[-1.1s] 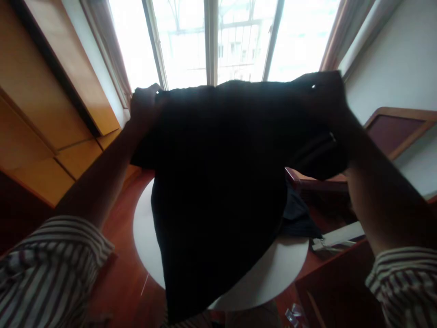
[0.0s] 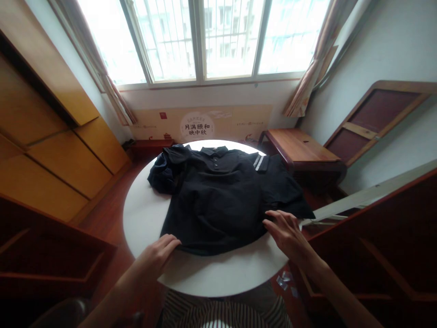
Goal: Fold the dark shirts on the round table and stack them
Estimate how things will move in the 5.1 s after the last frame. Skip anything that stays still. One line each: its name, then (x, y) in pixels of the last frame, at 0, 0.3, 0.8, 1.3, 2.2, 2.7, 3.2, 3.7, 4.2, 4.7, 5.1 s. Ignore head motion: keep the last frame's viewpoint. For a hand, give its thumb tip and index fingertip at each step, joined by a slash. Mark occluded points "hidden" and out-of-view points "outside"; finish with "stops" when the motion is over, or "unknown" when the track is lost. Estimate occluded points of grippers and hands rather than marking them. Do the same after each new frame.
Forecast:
black polo shirt with white sleeve stripes: (216, 196) (215, 194) (215, 206) (217, 206) (217, 205) (217, 206) (217, 207) (217, 203) (218, 200) stops
left hand: (168, 250)/(184, 246) (152, 244)/(157, 249) (172, 238)/(169, 243) (206, 190)/(207, 185) (200, 188)/(201, 184) (199, 188)/(200, 185) (212, 218)/(207, 220) (202, 281)/(214, 272) (200, 252)/(210, 248) (194, 249)/(200, 247) (170, 243)/(186, 240)
right hand: (272, 226)/(263, 223) (279, 229)/(274, 225) (271, 208)/(272, 210) (258, 158)/(261, 160) (255, 172)/(261, 177) (261, 183)/(266, 187) (252, 261)/(249, 253) (219, 289)/(214, 268) (220, 265)/(216, 267) (261, 256)/(254, 259) (321, 258)/(301, 252)

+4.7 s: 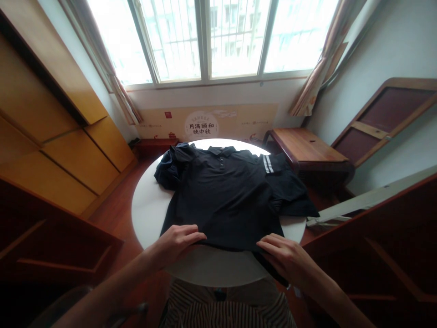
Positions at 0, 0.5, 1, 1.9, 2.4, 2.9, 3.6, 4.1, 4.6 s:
black polo shirt with white sleeve stripes: (222, 194) (224, 195) (223, 202) (221, 204) (222, 207) (224, 200) (223, 197) stops
left hand: (199, 240)/(205, 240) (177, 236)/(192, 233) (182, 236)/(184, 235) (181, 150)/(179, 140) (204, 153)/(203, 152) (203, 139)/(203, 137) (221, 188)/(222, 177) (208, 201)/(210, 197) (166, 245)/(179, 241)
right hand: (264, 250)/(257, 253) (323, 253)/(304, 246) (296, 274)/(277, 254) (247, 157)/(246, 158) (244, 152)/(244, 152) (245, 138)/(247, 136) (264, 155)/(268, 155) (270, 172)/(270, 169) (273, 260)/(263, 249)

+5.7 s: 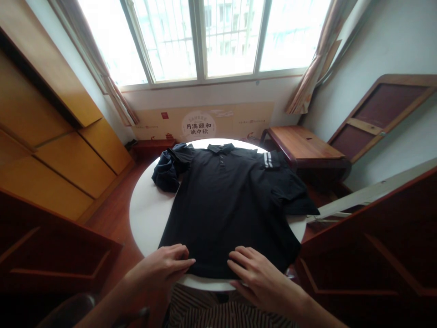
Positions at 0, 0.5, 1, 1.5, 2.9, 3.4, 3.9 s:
left hand: (186, 268)/(196, 264) (192, 270)/(197, 265) (197, 266)/(198, 261) (185, 255)/(188, 253) unknown
right hand: (233, 282)/(231, 272) (206, 287)/(209, 270) (209, 269)/(206, 262) (244, 261)/(232, 253) (274, 171)/(275, 171) (272, 158)/(279, 157) (264, 151)/(265, 146)

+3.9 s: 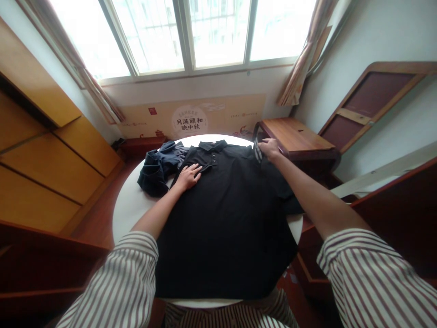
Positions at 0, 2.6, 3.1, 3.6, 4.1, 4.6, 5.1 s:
black polo shirt with white sleeve stripes: (218, 207) (217, 217) (221, 168) (217, 172) (213, 170) (212, 172) (213, 179)
left hand: (200, 174)/(202, 167) (107, 277)/(116, 276) (158, 136)/(157, 147) (180, 141)/(178, 147) (190, 176)/(188, 178) (177, 189)/(186, 186) (165, 203)/(181, 197)

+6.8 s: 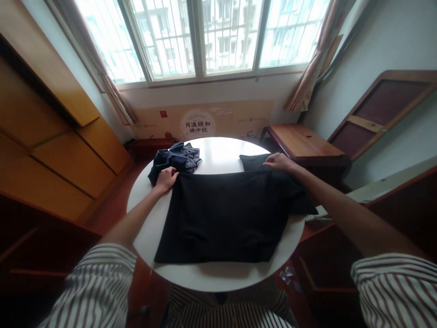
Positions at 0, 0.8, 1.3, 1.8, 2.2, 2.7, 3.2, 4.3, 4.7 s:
black polo shirt with white sleeve stripes: (222, 215) (219, 216) (227, 218) (250, 213) (254, 210) (254, 211) (259, 215) (222, 199) (224, 202)
left hand: (183, 172)/(180, 172) (176, 196)/(171, 191) (193, 204)/(192, 186) (291, 215)/(273, 192) (273, 262)/(265, 227) (241, 250)/(252, 231) (242, 251)/(236, 234) (207, 171)/(206, 172) (213, 201)/(211, 189)
right hand: (260, 165)/(264, 167) (227, 222)/(223, 203) (219, 229)/(212, 213) unknown

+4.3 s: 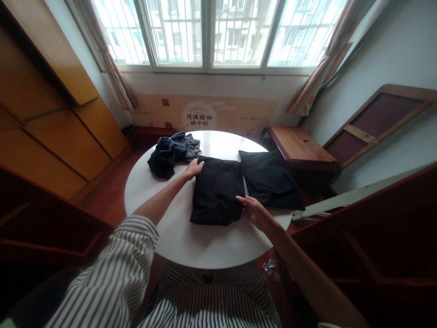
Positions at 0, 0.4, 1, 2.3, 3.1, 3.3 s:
left hand: (206, 162)/(205, 163) (210, 190)/(209, 178) (207, 224)/(206, 205) (198, 228)/(205, 227) (238, 229)/(239, 226) (242, 230)/(241, 227)
right hand: (237, 198)/(236, 198) (240, 210)/(247, 200) (244, 186)/(246, 189) (234, 200)/(239, 174) (240, 163)/(239, 164) (240, 163)/(240, 164)

